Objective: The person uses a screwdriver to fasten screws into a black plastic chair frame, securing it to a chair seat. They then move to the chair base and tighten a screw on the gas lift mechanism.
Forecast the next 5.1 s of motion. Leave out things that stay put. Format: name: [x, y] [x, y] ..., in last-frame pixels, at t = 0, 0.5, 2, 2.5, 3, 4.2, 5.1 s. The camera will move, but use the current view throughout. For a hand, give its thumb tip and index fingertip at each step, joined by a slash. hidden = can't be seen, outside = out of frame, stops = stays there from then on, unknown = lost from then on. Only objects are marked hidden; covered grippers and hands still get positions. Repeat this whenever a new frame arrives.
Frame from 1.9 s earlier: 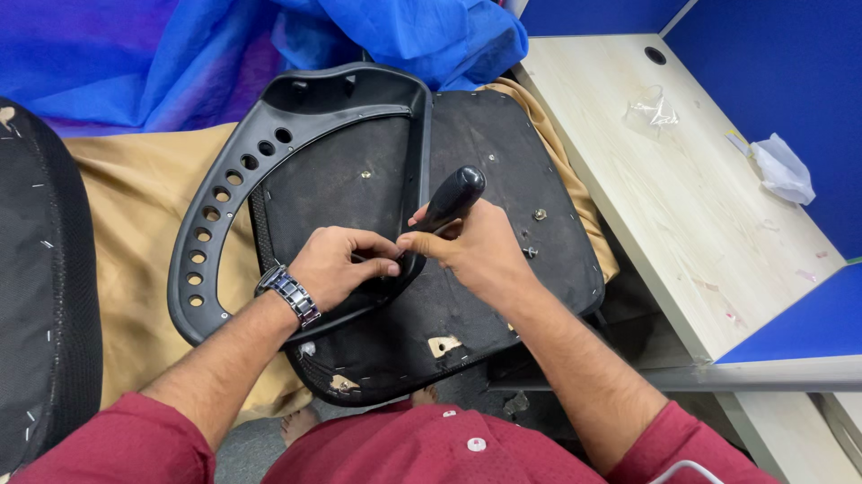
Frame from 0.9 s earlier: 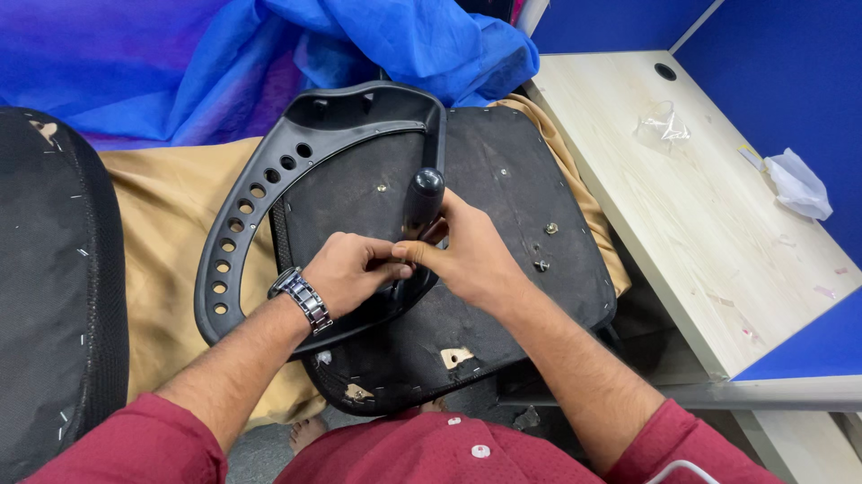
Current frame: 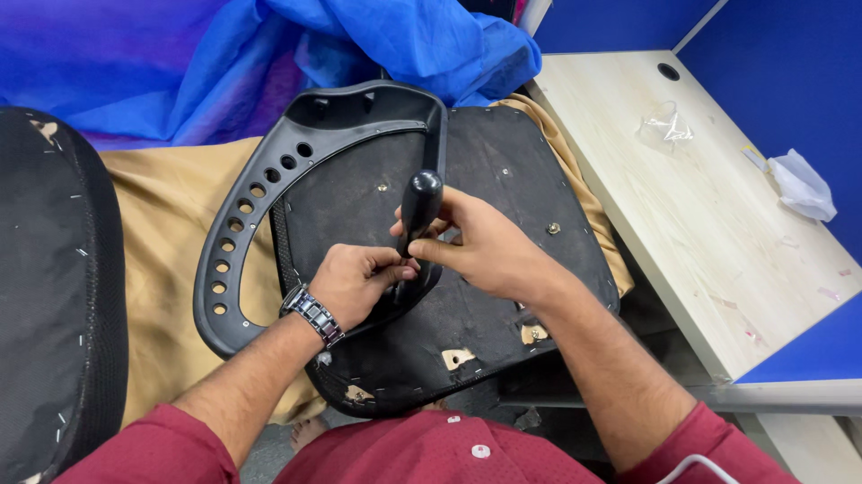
black-handled screwdriver: [418, 215] [412, 215] [415, 221] [412, 222] [411, 222] [418, 231] [436, 209]
left hand: [409, 272]/[406, 269] [411, 264]/[406, 259] [412, 274]/[406, 264] [410, 267]/[406, 258] [409, 266]/[403, 263] [404, 267]/[401, 254] [382, 264]/[388, 257]
right hand: [411, 249]/[401, 219] [399, 257]/[387, 212] [391, 263]/[411, 238] [387, 257]/[409, 229] [393, 261]/[409, 235] [402, 269]/[394, 249] [416, 240]/[425, 216]

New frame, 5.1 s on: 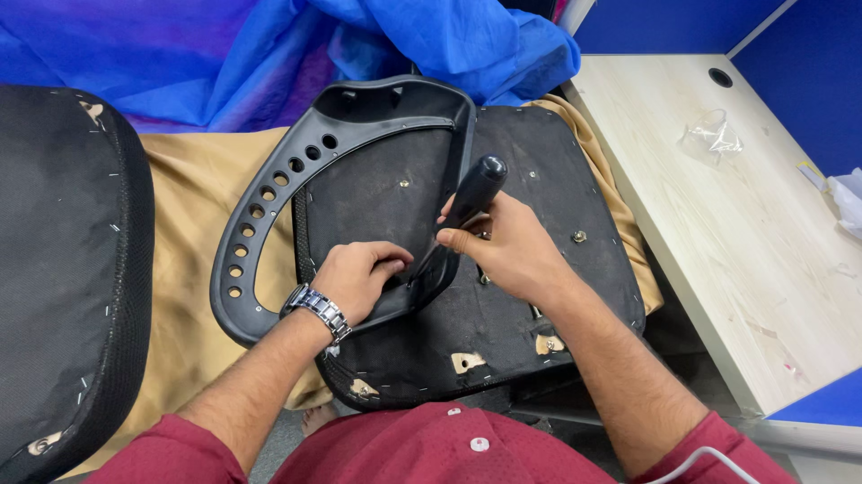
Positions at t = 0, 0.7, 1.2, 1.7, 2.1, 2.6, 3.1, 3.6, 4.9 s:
black-handled screwdriver: [462, 208] [471, 214] [447, 222] [438, 221] [439, 219] [438, 211] [435, 219] [437, 225] [420, 223]
left hand: [402, 260]/[408, 254] [403, 278]/[411, 268] [416, 277]/[415, 271] [413, 278]/[411, 273] [410, 276]/[415, 271] [424, 273]/[418, 269] [422, 276]/[420, 275] [417, 279]/[421, 270] [406, 281]/[415, 280]
right hand: [440, 238]/[450, 215] [445, 243]/[455, 223] [421, 257]/[422, 238] [417, 267]/[413, 233] [412, 261]/[425, 237] [407, 251]/[434, 230] [427, 259]/[420, 235] [416, 256]/[433, 239] [416, 265]/[404, 230]

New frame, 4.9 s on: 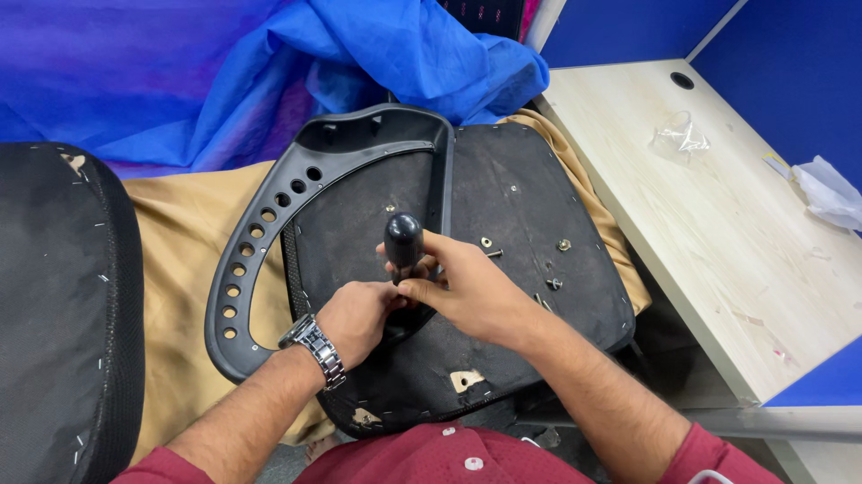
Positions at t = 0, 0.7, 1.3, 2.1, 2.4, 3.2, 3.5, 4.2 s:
black-handled screwdriver: [403, 246] [420, 238] [428, 242] [432, 235] [432, 233] [581, 259] [563, 297] [550, 300]
left hand: [396, 301]/[406, 300] [407, 293]/[408, 289] [407, 296]/[408, 293] [403, 296]/[404, 298] [401, 296]/[407, 296] [393, 303]/[387, 305] [389, 298]/[383, 300] [386, 319]/[381, 308]
right hand: [401, 287]/[388, 253] [405, 285]/[401, 251] [406, 286]/[415, 261] [398, 275]/[424, 258] [397, 272]/[425, 257] [563, 251]/[556, 258] [548, 291]/[545, 304] [531, 301]/[530, 301]

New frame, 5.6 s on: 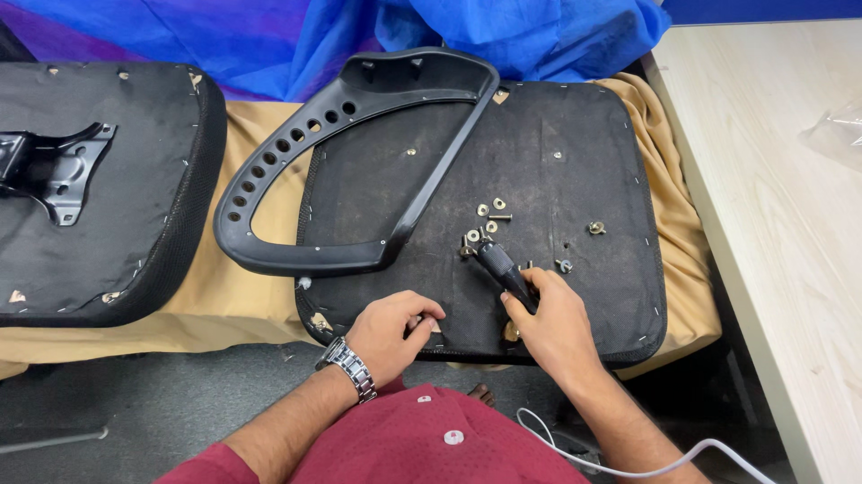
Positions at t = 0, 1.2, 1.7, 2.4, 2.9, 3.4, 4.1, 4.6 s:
black-handled screwdriver: [509, 281] [544, 268] [571, 275] [535, 260] [308, 278] [198, 270] [176, 256] [167, 209]
metal screw: hidden [516, 287] [532, 286] [501, 277] [287, 315] [202, 309] [177, 285] [187, 288]
left hand: [431, 322]/[438, 314] [432, 316]/[437, 312] [441, 308]/[442, 304] [417, 309]/[421, 302] [280, 330]/[276, 309] [201, 311]/[198, 301] [174, 290]/[172, 272] [187, 293]/[186, 278]
right hand: [506, 295]/[522, 279] [527, 283]/[535, 281] [547, 281]/[552, 271] [512, 274]/[518, 259] [299, 313]/[306, 295] [193, 301]/[204, 285] [176, 281]/[182, 257] [153, 213]/[151, 216]

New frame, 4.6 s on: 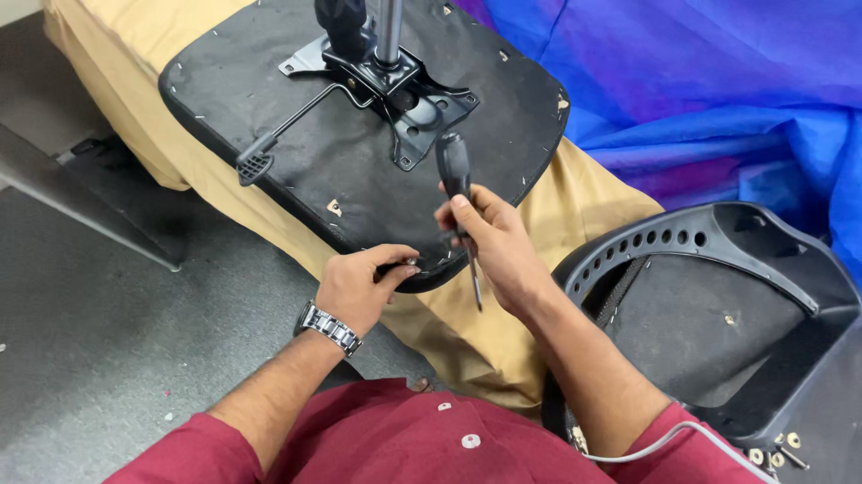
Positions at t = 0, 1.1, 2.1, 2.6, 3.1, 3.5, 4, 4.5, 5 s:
black-handled screwdriver: [459, 195] [472, 174] [459, 177] [442, 173] [434, 188] [440, 169] [448, 182] [429, 176] [425, 173]
right hand: [453, 194]/[434, 188] [459, 185]/[459, 164] [431, 198]/[446, 172] [419, 210]/[435, 180] [405, 223]/[404, 186] [413, 209]/[406, 173] [405, 215]/[417, 204] [404, 214]/[402, 177] [394, 214]/[406, 182]

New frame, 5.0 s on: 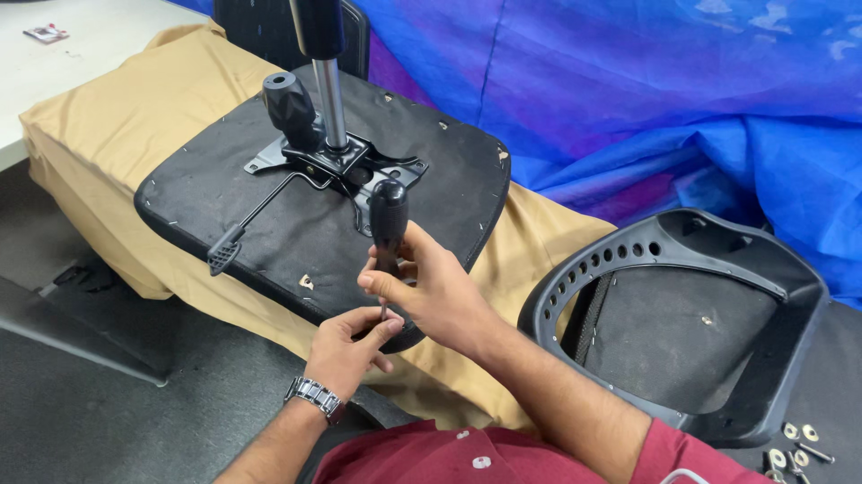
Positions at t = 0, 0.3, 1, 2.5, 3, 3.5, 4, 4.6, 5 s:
black-handled screwdriver: [388, 235] [377, 238] [370, 246] [387, 244] [382, 236] [379, 238] [388, 240] [384, 237] [383, 245]
left hand: [393, 321]/[399, 318] [394, 324]/[399, 320] [394, 323]/[395, 319] [389, 319]/[391, 309] [390, 322]/[391, 315] [391, 322]/[394, 316] [392, 319]/[380, 306] [389, 307]/[388, 300] [383, 306]/[383, 302]
right hand: [366, 275]/[373, 246] [361, 284]/[368, 258] [356, 288]/[367, 264] [364, 285]/[354, 256] [362, 283]/[368, 250] [363, 277]/[353, 254] [362, 282]/[374, 254] [366, 284]/[373, 252] [360, 283]/[367, 256]

